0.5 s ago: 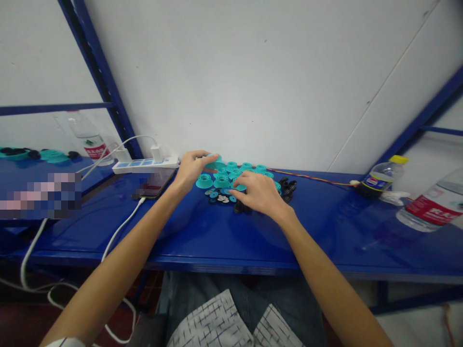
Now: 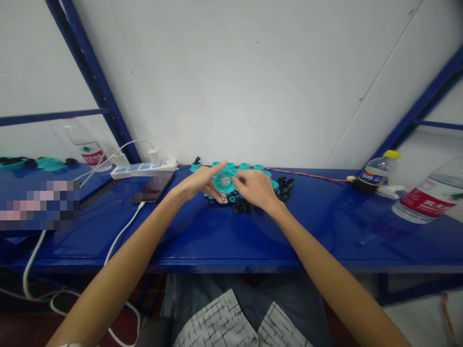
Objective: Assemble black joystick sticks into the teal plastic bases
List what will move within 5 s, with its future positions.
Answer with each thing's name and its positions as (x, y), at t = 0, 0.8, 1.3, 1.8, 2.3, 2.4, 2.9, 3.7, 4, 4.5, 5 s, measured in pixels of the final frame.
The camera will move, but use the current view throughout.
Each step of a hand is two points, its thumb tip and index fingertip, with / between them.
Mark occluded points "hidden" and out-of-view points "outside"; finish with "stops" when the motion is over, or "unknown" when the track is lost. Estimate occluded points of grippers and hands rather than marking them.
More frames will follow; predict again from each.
teal plastic base: (225, 181) (215, 183) (217, 184) (223, 171) (217, 161) (205, 164) (204, 174) (204, 174) (204, 174) hidden hidden
teal plastic base: (196, 169) (196, 169) (196, 169) hidden hidden hidden hidden (197, 167) (203, 157) (228, 172) (223, 175)
black joystick stick: (197, 161) (197, 161) (197, 161) (197, 161) (197, 161) (197, 161) (197, 161) (197, 158) (202, 148) (228, 171) (229, 171)
left hand: (231, 167)/(230, 187) (218, 184)/(219, 185) (217, 184)/(222, 180) (224, 162)/(225, 169) (218, 161)/(214, 158) (212, 166)/(205, 161) (201, 173)/(204, 170) (202, 165)/(197, 162) (205, 153)/(202, 150) (231, 174)/(229, 164) (234, 180)/(228, 160)
right hand: (234, 177)/(238, 188) (226, 183)/(231, 192) (226, 185)/(229, 192) (233, 169)/(235, 177) (229, 167)/(231, 165) (232, 165)/(233, 163) (227, 167)/(230, 174) (234, 162)/(235, 171) (235, 162)/(237, 173) (231, 169)/(236, 174) (232, 165)/(233, 175)

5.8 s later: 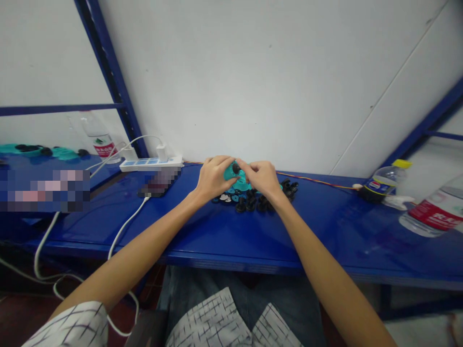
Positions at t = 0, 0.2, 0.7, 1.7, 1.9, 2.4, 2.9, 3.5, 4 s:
left hand: (238, 177)/(237, 162) (237, 178)/(237, 166) (234, 183)/(232, 174) (236, 175)/(237, 165) (235, 176)/(234, 172) (237, 178)/(236, 165) (239, 181)/(240, 170) (235, 177)/(232, 173) (237, 178)/(236, 170)
right hand: (237, 160)/(248, 182) (237, 161)/(246, 180) (236, 172)/(239, 177) (228, 166)/(229, 169) (232, 162)/(232, 174) (241, 164)/(240, 167) (242, 169)/(240, 163) (243, 176)/(234, 176) (238, 169)/(236, 169)

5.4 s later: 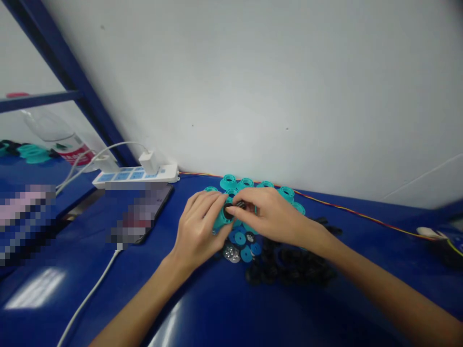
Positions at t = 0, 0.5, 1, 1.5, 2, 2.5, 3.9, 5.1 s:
teal plastic base: (222, 218) (230, 226) (235, 227) (240, 228) (236, 235) (248, 242) (246, 241) (244, 239)
black joystick stick: (229, 211) (241, 223) (248, 225) (254, 228) (250, 239) (260, 244) (257, 252) (256, 241)
left hand: (228, 213)/(231, 196) (243, 228)/(245, 211) (244, 229)/(247, 212) (253, 234)/(253, 212) (259, 247)/(254, 220) (260, 252)/(262, 227) (257, 249)/(258, 228) (257, 245)/(254, 221)
right hand: (228, 206)/(234, 211) (252, 227)/(240, 223) (250, 234)/(251, 216) (262, 244)/(252, 222) (259, 247)/(245, 227) (269, 249)/(265, 238) (272, 259)/(257, 252) (274, 248)/(257, 232)

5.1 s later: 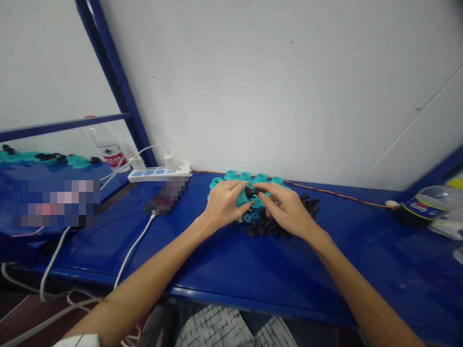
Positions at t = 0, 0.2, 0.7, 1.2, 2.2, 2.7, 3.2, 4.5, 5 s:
teal plastic base: (243, 198) (245, 199) (247, 202) (245, 199) (243, 199) (244, 200) (244, 200) (242, 200) (240, 207)
black joystick stick: (250, 193) (252, 194) (254, 197) (267, 189) (321, 192) (316, 195) (311, 197) hidden hidden
left hand: (253, 201)/(249, 185) (254, 202)/(252, 187) (256, 204)/(255, 188) (255, 202)/(251, 184) (254, 201)/(249, 183) (254, 203)/(250, 184) (254, 203)/(250, 185) (251, 189)/(250, 191) (244, 206)/(243, 203)
right hand: (261, 194)/(251, 188) (260, 192)/(252, 192) (259, 192)/(254, 190) (272, 188)/(266, 182) (322, 184)/(326, 188) (311, 189)/(316, 195) (306, 190)/(312, 196) (247, 193)/(259, 206) (247, 199)/(255, 211)

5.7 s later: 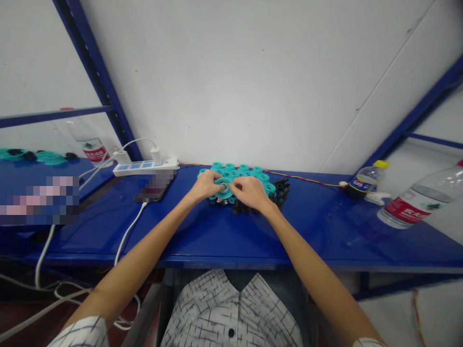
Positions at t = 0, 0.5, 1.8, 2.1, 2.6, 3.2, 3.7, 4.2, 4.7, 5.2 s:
teal plastic base: (224, 188) (229, 181) (203, 166) stops
left hand: (224, 187)/(222, 190) (233, 173)/(233, 177) (203, 160)/(200, 157) (201, 165)/(201, 171) (224, 193)/(213, 205) (224, 192)/(211, 205) (222, 189)/(209, 201) (217, 183)/(206, 196) (208, 185)/(202, 178) (204, 179)/(197, 172)
right hand: (230, 184)/(236, 194) (235, 175)/(239, 184) (244, 169)/(244, 177) (243, 172)/(244, 180) (234, 186)/(239, 195) (233, 188)/(238, 196) (248, 175)/(251, 183) (260, 174)/(261, 178) (256, 175)/(258, 180) (255, 174)/(257, 181)

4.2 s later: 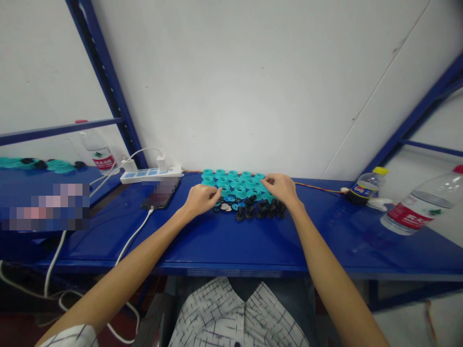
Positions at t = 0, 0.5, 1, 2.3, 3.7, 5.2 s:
teal plastic base: (207, 190) (206, 190) (205, 183) (214, 214) stops
left hand: (222, 190)/(211, 203) (212, 192)/(206, 185) (208, 186)/(201, 179) (213, 222)/(219, 207) stops
right hand: (262, 181)/(264, 184) (258, 181)/(260, 186) (257, 181)/(260, 187) (226, 206)/(226, 208) (228, 201)/(225, 203) (223, 199)/(222, 201)

